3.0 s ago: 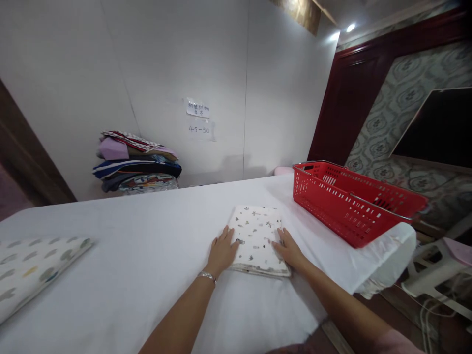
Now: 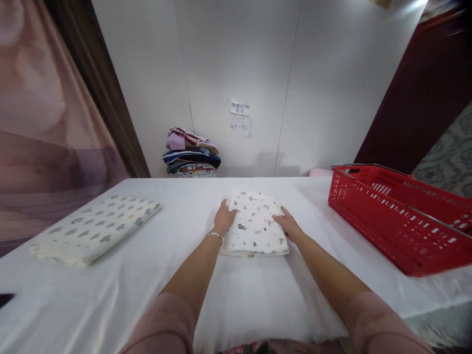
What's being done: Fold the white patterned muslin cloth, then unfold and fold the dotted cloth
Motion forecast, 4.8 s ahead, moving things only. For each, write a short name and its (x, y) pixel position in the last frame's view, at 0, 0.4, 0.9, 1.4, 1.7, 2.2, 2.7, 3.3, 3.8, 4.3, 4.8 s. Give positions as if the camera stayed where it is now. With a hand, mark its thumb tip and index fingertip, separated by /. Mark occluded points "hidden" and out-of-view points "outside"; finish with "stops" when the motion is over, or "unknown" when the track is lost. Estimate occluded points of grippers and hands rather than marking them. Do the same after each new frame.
left hand: (236, 210)/(226, 201) (232, 224)/(227, 217) (279, 244)/(278, 238) (278, 236)/(276, 242) (279, 243)/(279, 243) (276, 237)/(276, 241) (275, 235)/(274, 241) (276, 236)/(276, 240) (280, 246)/(279, 239) (271, 233)/(275, 230) (273, 239)/(277, 234)
right hand: (273, 216)/(282, 208) (278, 225)/(278, 221) (284, 237)/(281, 223) (285, 242)/(280, 223) (284, 242)/(279, 222) (283, 241)/(280, 223) (281, 241)/(286, 246) (282, 238)/(287, 243) (283, 237)/(285, 241) (285, 234)/(287, 240) (281, 241)/(284, 244)

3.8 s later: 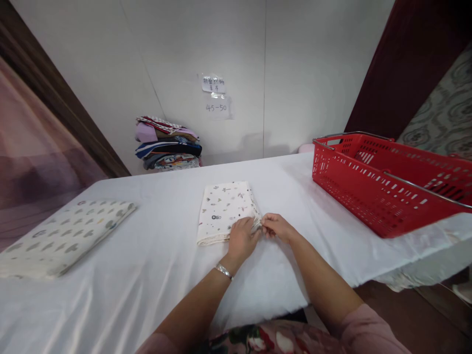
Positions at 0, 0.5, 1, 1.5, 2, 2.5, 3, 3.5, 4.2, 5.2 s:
left hand: (258, 231)/(258, 224) (248, 219)/(252, 215) (251, 224)/(256, 219) (249, 225)/(253, 216) (246, 223)/(253, 213) (247, 226)/(253, 219) (255, 237)/(259, 228) (208, 245)/(211, 233) (189, 246)/(200, 232) (237, 236)/(240, 225)
right hand: (260, 222)/(264, 225) (263, 218)/(267, 223) (260, 226)/(264, 227) (261, 220)/(263, 224) (257, 230)/(260, 232) (258, 224)/(259, 221) (256, 222)/(260, 212) (256, 223)/(259, 214) (250, 234)/(252, 218) (225, 215)/(229, 200)

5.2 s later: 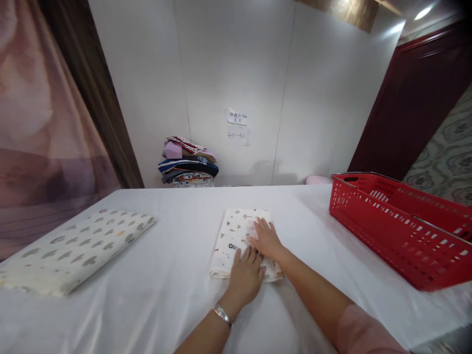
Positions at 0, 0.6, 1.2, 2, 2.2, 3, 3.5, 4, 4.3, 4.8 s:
folded white patterned muslin cloth: (246, 241) (246, 241) (246, 241) (249, 241) (253, 245) (256, 252) stops
left hand: (263, 266)/(265, 254) (238, 242)/(234, 231) unknown
right hand: (249, 240)/(252, 224) (254, 238)/(260, 227) (256, 224)/(262, 215) (273, 263)/(273, 241) (286, 260)/(280, 236) (268, 223)/(269, 225) (267, 220)/(269, 221) stops

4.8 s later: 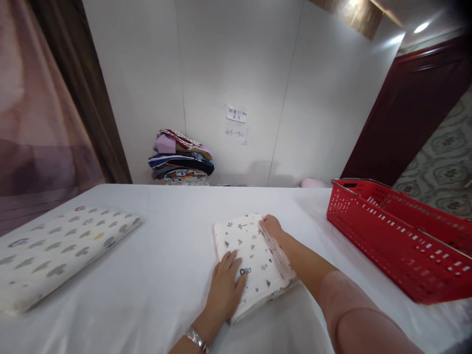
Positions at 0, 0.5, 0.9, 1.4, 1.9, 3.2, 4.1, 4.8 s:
left hand: (243, 274)/(243, 261) (242, 275)/(243, 261) (242, 276)/(242, 261) (242, 275)/(243, 261) (243, 274)/(243, 260) (256, 294)/(260, 280) (256, 291)/(260, 278) (201, 275)/(214, 266)
right hand: (262, 222)/(263, 224) (262, 218)/(263, 223) (264, 216)/(264, 221) (264, 224)/(266, 227) (277, 242)/(280, 249) (244, 230)/(246, 217) (275, 252)/(276, 237) (272, 313)/(270, 272)

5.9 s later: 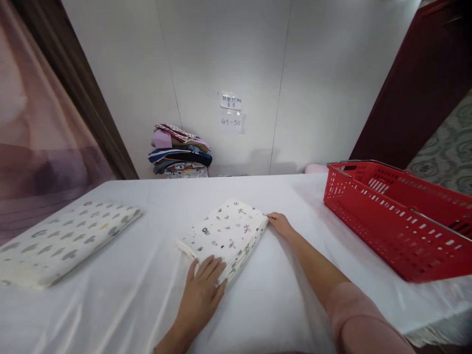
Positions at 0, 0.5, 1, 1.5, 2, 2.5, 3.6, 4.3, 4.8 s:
left hand: (223, 282)/(228, 265) (220, 282)/(224, 266) (221, 283)/(224, 266) (220, 282)/(224, 266) (226, 282)/(227, 266) (234, 263)/(234, 266) (235, 269)/(235, 272) (254, 280)/(248, 250) (225, 292)/(229, 273)
right hand: (269, 219)/(264, 218) (274, 223)/(269, 222) (271, 223)/(265, 218) (271, 221)/(267, 222) (273, 223)/(267, 219) (265, 226)/(260, 225) (268, 228)/(263, 229) (249, 247)/(242, 238) (250, 248)/(243, 239)

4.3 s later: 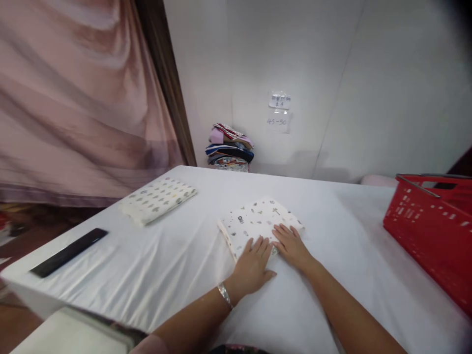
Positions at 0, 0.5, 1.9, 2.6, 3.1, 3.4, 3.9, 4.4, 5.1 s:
folded white patterned muslin cloth: (260, 226) (260, 226) (254, 226) (255, 227) (255, 231) (257, 250) (258, 247) (260, 252) (266, 249)
left hand: (276, 275)/(274, 245) (248, 273)/(253, 259) (232, 207)/(224, 196) (237, 235)/(237, 225) (226, 235)/(219, 222) (223, 236)/(217, 226) (223, 240)/(217, 238) (230, 222)/(223, 214) (237, 237)/(228, 225)
right hand: (275, 243)/(271, 233) (276, 244)/(271, 234) (288, 244)/(294, 227) (260, 254)/(261, 237) (283, 233)/(288, 221) (286, 276)/(287, 258) (277, 229)/(278, 219) (285, 249)/(290, 246) (284, 238)/(287, 240)

